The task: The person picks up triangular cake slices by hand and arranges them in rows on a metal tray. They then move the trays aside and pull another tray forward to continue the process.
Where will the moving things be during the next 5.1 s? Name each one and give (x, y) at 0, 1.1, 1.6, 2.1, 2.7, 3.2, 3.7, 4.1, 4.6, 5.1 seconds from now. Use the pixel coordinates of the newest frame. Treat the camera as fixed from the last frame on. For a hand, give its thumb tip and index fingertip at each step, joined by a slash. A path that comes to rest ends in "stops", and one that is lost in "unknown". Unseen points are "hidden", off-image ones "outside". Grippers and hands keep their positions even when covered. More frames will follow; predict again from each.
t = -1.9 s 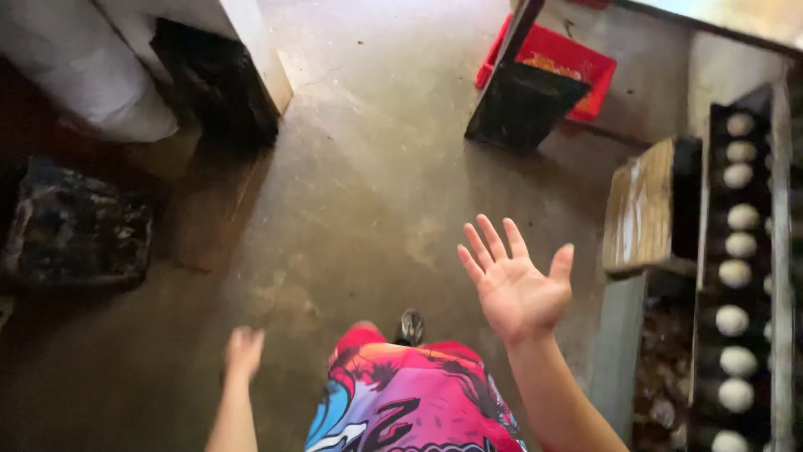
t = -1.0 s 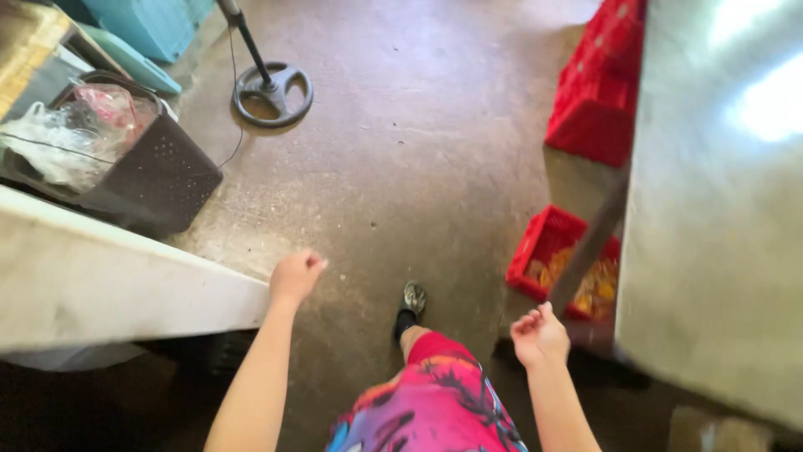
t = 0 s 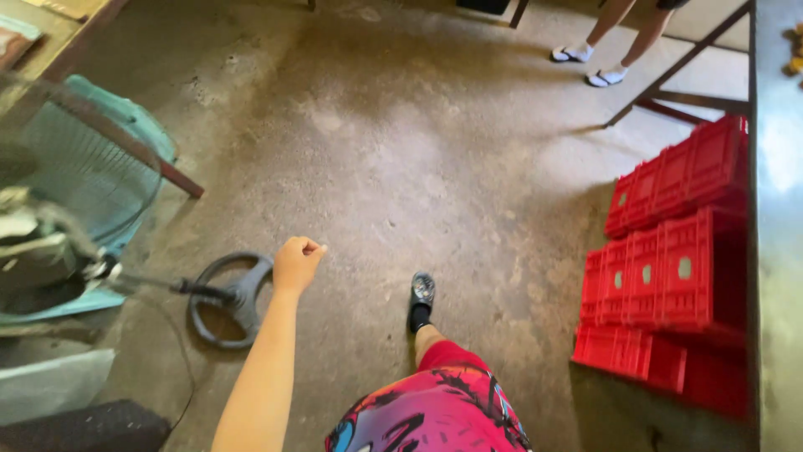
left hand: (321, 250)/(312, 253) (180, 130)/(180, 146) outside outside outside outside outside outside outside outside
right hand: (500, 378)/(499, 395) (395, 209)/(402, 229) outside outside outside outside outside outside outside outside

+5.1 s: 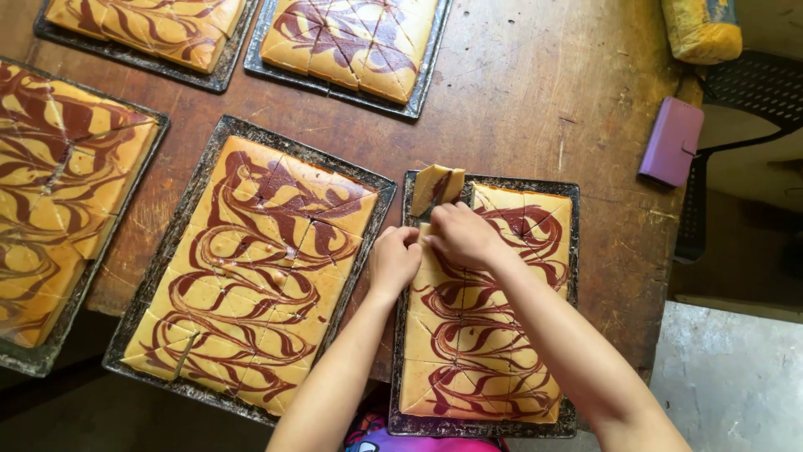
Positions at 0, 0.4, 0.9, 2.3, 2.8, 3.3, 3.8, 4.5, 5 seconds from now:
triangular cake slice: hidden (421, 235) (394, 227) (423, 228) stops
triangular cake slice: hidden hidden hidden (426, 283) (407, 267) (425, 277) (428, 274) (423, 276) (422, 284)
left hand: (413, 244)/(414, 232) (431, 252)/(417, 220) (386, 238)/(385, 232) (424, 302)/(419, 265) (418, 287)/(410, 256) (418, 279)/(418, 257) (425, 285)/(423, 258) (422, 287)/(415, 248) (398, 333)/(402, 318)
right hand: (428, 240)/(437, 225) (446, 229)/(431, 210) (460, 237)/(461, 208) (460, 293)/(452, 270) (458, 277)/(451, 251) (420, 312)/(426, 302) (458, 282)/(471, 253) (451, 282)/(447, 250) (418, 328)/(426, 317)

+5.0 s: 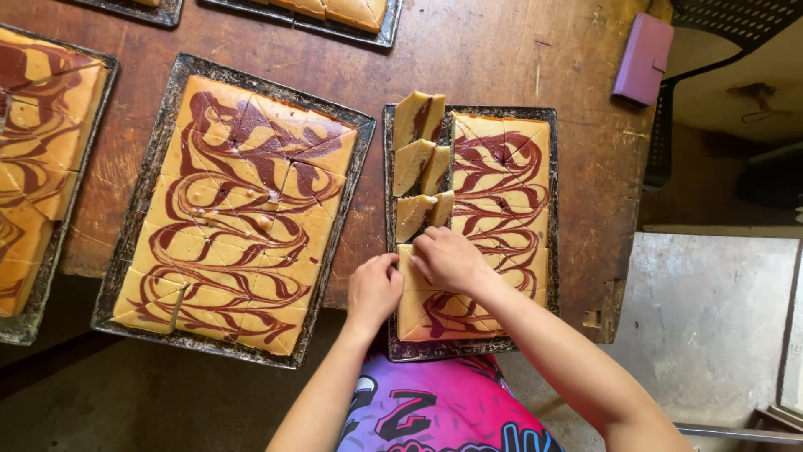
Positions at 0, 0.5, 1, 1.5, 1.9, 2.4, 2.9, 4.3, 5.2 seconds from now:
triangular cake slice: hidden (414, 258) (396, 261) (417, 261) (419, 254) stops
triangular cake slice: hidden hidden hidden hidden hidden (419, 324) (415, 306) (412, 325) (412, 322)
triangular cake slice: hidden hidden hidden hidden hidden (411, 314) (422, 286) (431, 316) (427, 314)
left hand: (394, 266)/(396, 253) (419, 266)/(410, 236) (392, 275)/(391, 244) (416, 277)/(418, 237) (400, 327)/(398, 313) (433, 338)/(426, 340) (421, 308)/(401, 300) (410, 317)/(424, 292) (411, 330)/(406, 286)
right hand: (414, 259)/(421, 249) (444, 252)/(432, 233) (450, 255)/(442, 231) (421, 305)/(425, 291) (421, 302)/(427, 292) (432, 326)/(430, 311) (434, 299)/(442, 277) (432, 318)/(428, 290) (523, 331)/(519, 316)

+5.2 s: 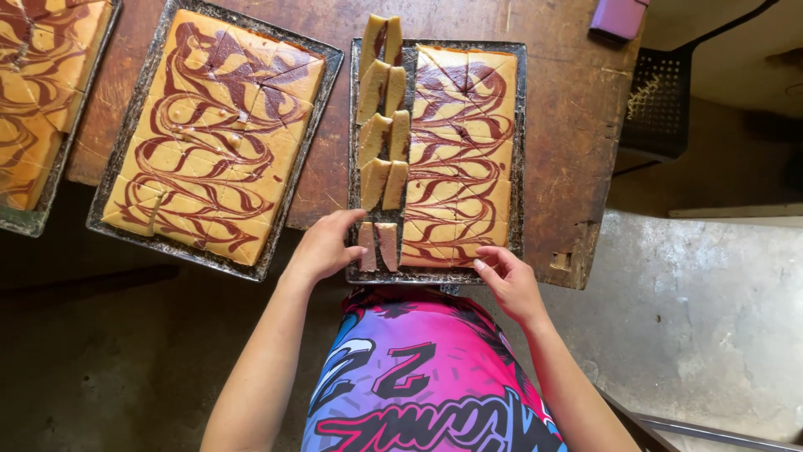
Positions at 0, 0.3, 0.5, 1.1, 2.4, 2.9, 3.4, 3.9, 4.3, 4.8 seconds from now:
metal tray of marble cake: (435, 161) (446, 162) (450, 151) (431, 153) stops
triangular cake slice: hidden hidden hidden hidden (512, 55) (498, 72) (511, 55) stops
triangular cake slice: hidden hidden hidden hidden (480, 69) (476, 74) hidden hidden hidden (488, 54)
triangular cake slice: hidden hidden hidden hidden hidden hidden (430, 60) (463, 64) (462, 59) (461, 52)
triangular cake slice: hidden hidden hidden hidden hidden hidden hidden (441, 73) (440, 38) (432, 57)
left hand: (364, 251)/(362, 209) (367, 252)/(356, 212) (366, 253)/(350, 216) (403, 145)/(409, 108) (478, 77)/(492, 46) (477, 80)/(491, 44) (422, 10)/outside (450, 97)/(442, 78) (448, 67)/(462, 42) (432, 68)/(438, 54)
right hand: (478, 265)/(477, 254) (485, 269)/(484, 257) (488, 278)/(486, 260) (505, 181)/(501, 171) (508, 79)/(525, 71) (488, 88)/(512, 71) (421, 54)/(434, 50) (462, 64)/(461, 54) (469, 50)/(462, 40) (430, 89)/(442, 96)

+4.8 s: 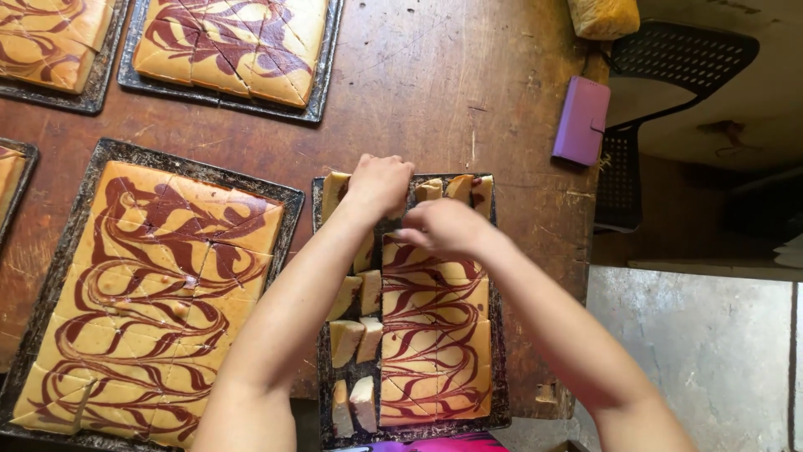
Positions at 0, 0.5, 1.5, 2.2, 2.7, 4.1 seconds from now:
triangular cake slice: hidden (403, 239) (428, 248) stops
triangular cake slice: hidden hidden hidden (477, 250) (526, 310) (490, 273)
triangular cake slice: hidden hidden hidden hidden (480, 300) (458, 273)
left hand: (398, 199)/(402, 180) (394, 185)/(396, 162) (419, 237)/(407, 216) (393, 242)/(407, 215) (479, 300)/(460, 269) (441, 249)/(448, 233)
right hand: (400, 237)/(414, 234) (402, 261)/(400, 234) (441, 251)/(439, 220) (471, 247)/(486, 229) (525, 302)/(524, 294) (463, 266)/(487, 237)

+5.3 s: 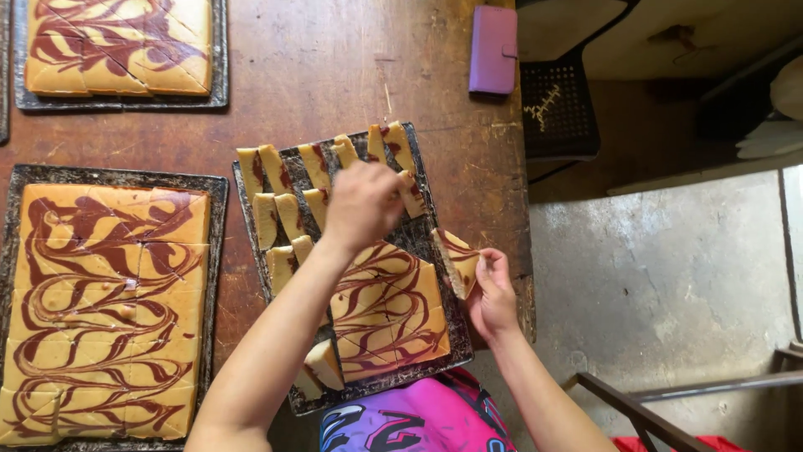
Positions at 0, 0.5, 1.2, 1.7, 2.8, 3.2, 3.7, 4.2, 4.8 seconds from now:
triangular cake slice: (455, 261) (464, 263) (471, 251) (427, 237) stops
triangular cake slice: hidden (420, 261) (440, 246) (403, 235) (400, 244) stops
triangular cake slice: hidden hidden hidden (432, 276) (481, 307) (477, 309) (429, 280) stops
triangular cake slice: hidden hidden hidden hidden (422, 300) (445, 291) (400, 286) stops
triangular cake slice: hidden hidden hidden hidden hidden hidden (422, 324) (465, 304) (467, 308)
triangular cake slice: hidden hidden hidden hidden hidden hidden hidden (428, 352) (440, 326)
left hand: (405, 203)/(401, 196) (412, 288)/(422, 248) (456, 279)/(473, 208) (401, 236)/(408, 214) (446, 285)/(441, 252) (467, 325)/(468, 271) (403, 283)/(400, 268) (429, 365)/(426, 342) (463, 346)/(442, 287)
right hand: (481, 262)/(480, 253) (487, 268)/(477, 260) (490, 239)/(472, 226) (430, 275)/(441, 264) (498, 310)/(488, 299) (489, 295)/(474, 285) (432, 320)/(439, 320) (492, 296)/(489, 291) (490, 299)/(475, 291)

